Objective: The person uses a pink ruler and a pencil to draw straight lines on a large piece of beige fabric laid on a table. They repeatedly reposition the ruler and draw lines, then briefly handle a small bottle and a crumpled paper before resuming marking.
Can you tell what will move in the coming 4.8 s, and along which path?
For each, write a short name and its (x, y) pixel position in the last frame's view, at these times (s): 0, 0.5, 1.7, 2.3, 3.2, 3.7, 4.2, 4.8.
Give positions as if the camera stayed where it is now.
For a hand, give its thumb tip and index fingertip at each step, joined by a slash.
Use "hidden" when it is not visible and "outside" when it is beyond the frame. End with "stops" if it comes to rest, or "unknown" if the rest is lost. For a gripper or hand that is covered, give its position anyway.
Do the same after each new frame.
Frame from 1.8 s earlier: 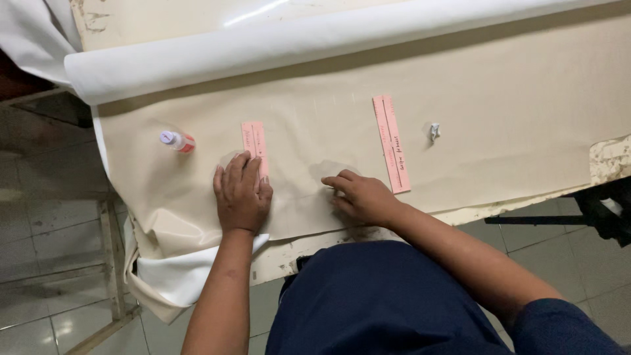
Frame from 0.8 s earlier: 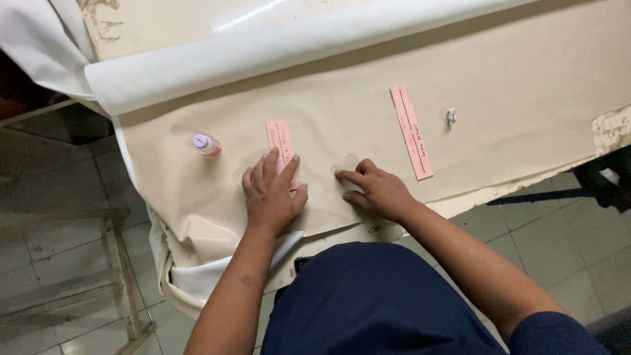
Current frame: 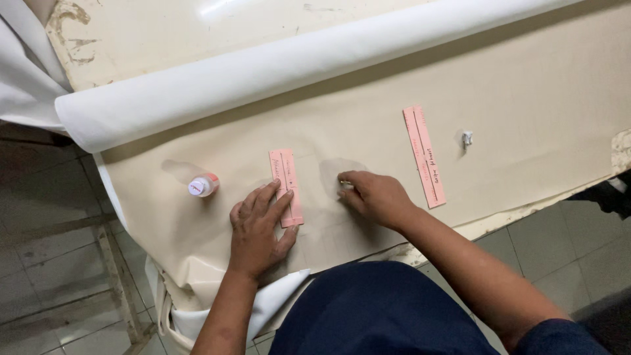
short pink paper ruler: (287, 187) (284, 187) (253, 150) (280, 188) (348, 203) (317, 198) stops
thin yellow pencil: (344, 182) (323, 156) hidden (351, 202) (377, 221) (351, 219) (345, 215) (342, 196)
left hand: (294, 228)/(289, 194) (292, 225)/(282, 192) (278, 186)/(274, 153) (309, 201)/(307, 198) (318, 235)/(315, 223) (321, 245)/(311, 200) (316, 236)/(309, 197) (317, 236)/(308, 198)
right hand: (341, 193)/(339, 174) (325, 164)/(318, 145) (336, 224)/(323, 205) (343, 220)/(339, 200) (364, 228)/(364, 228) (337, 223)/(340, 221) (336, 221)/(333, 206) (355, 195)/(346, 194)

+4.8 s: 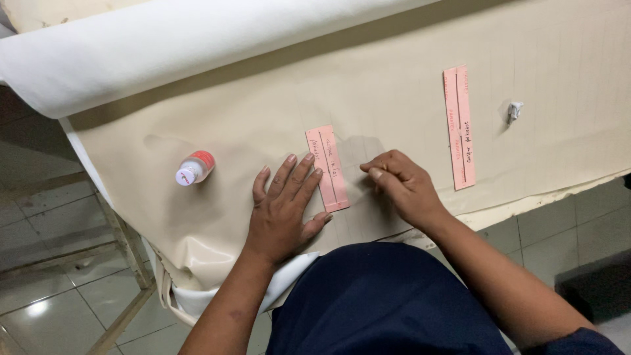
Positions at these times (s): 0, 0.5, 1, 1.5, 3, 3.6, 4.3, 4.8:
short pink paper ruler: (327, 169) (327, 169) (327, 168) (343, 179) (419, 212) stops
thin yellow pencil: (358, 170) (356, 151) (330, 143) (366, 154) (428, 163) (430, 171) stops
small bottle with red label: (195, 169) (195, 169) (195, 169) (195, 169) (195, 169) (195, 169) (195, 169) (260, 188)
small crumpled paper wad: (514, 110) (514, 110) (514, 110) (514, 110) (514, 110) (516, 104) (362, 248) (366, 213)
left hand: (327, 215)/(319, 173) (329, 216)/(327, 179) (327, 213)/(326, 174) (341, 231)/(342, 191) (313, 262)/(305, 243) (308, 275)/(297, 247) (270, 203)/(231, 195) (276, 185)/(250, 157)
right hand: (374, 172)/(363, 169) (349, 154)/(340, 143) (333, 159)/(330, 146) (365, 169)/(357, 159) (435, 199)/(443, 172) (482, 123)/(502, 90) (357, 251)/(372, 250) (373, 215)/(358, 203)

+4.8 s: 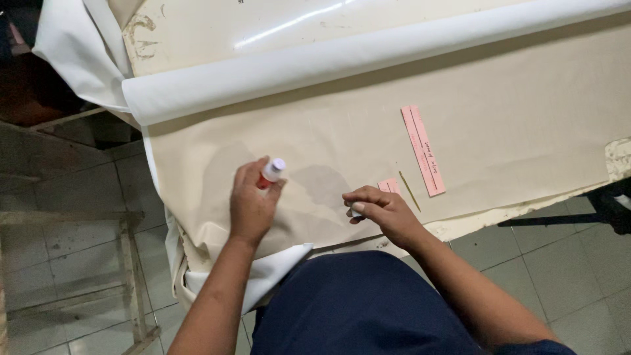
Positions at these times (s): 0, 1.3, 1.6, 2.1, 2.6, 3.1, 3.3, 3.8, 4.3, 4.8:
small bottle with red label: (271, 173) (326, 202) (326, 201) (322, 200) (251, 185) stops
small crumpled paper wad: (353, 210) (338, 213) (337, 214) (334, 217) (324, 157) (295, 136) (296, 161) (299, 166) (298, 126) (286, 149)
left hand: (282, 182)/(266, 158) (314, 210)/(327, 193) (315, 210)/(328, 193) (316, 212)/(326, 196) (273, 190)/(246, 177) stops
right hand: (357, 206)/(346, 200) (344, 208)/(335, 201) (341, 208)/(331, 203) (340, 205)/(333, 203) (326, 156)/(324, 154) (299, 130)/(301, 128) (301, 158)/(303, 155) (303, 163)/(304, 160) (302, 122)/(304, 121) (289, 146)/(292, 143)

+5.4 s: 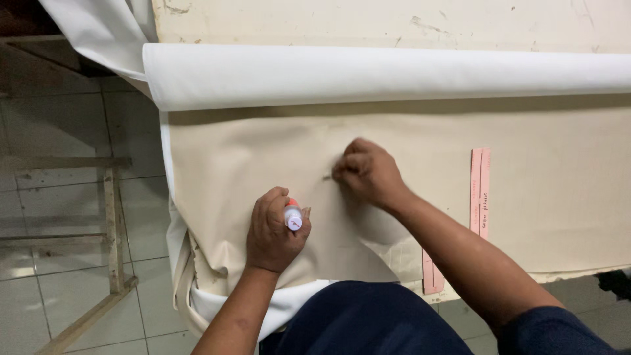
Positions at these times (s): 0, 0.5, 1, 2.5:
small bottle with red label: (293, 215) (290, 212) (335, 252) (355, 277)
small crumpled paper wad: (328, 176) (357, 217) (388, 249) (360, 262)
left hand: (307, 211)/(286, 196) (306, 208)/(286, 195) (340, 260)/(331, 240) (344, 281)/(353, 266)
right hand: (338, 174)/(339, 169) (361, 220)/(360, 215) (388, 261)/(385, 251) (365, 259)/(352, 248)

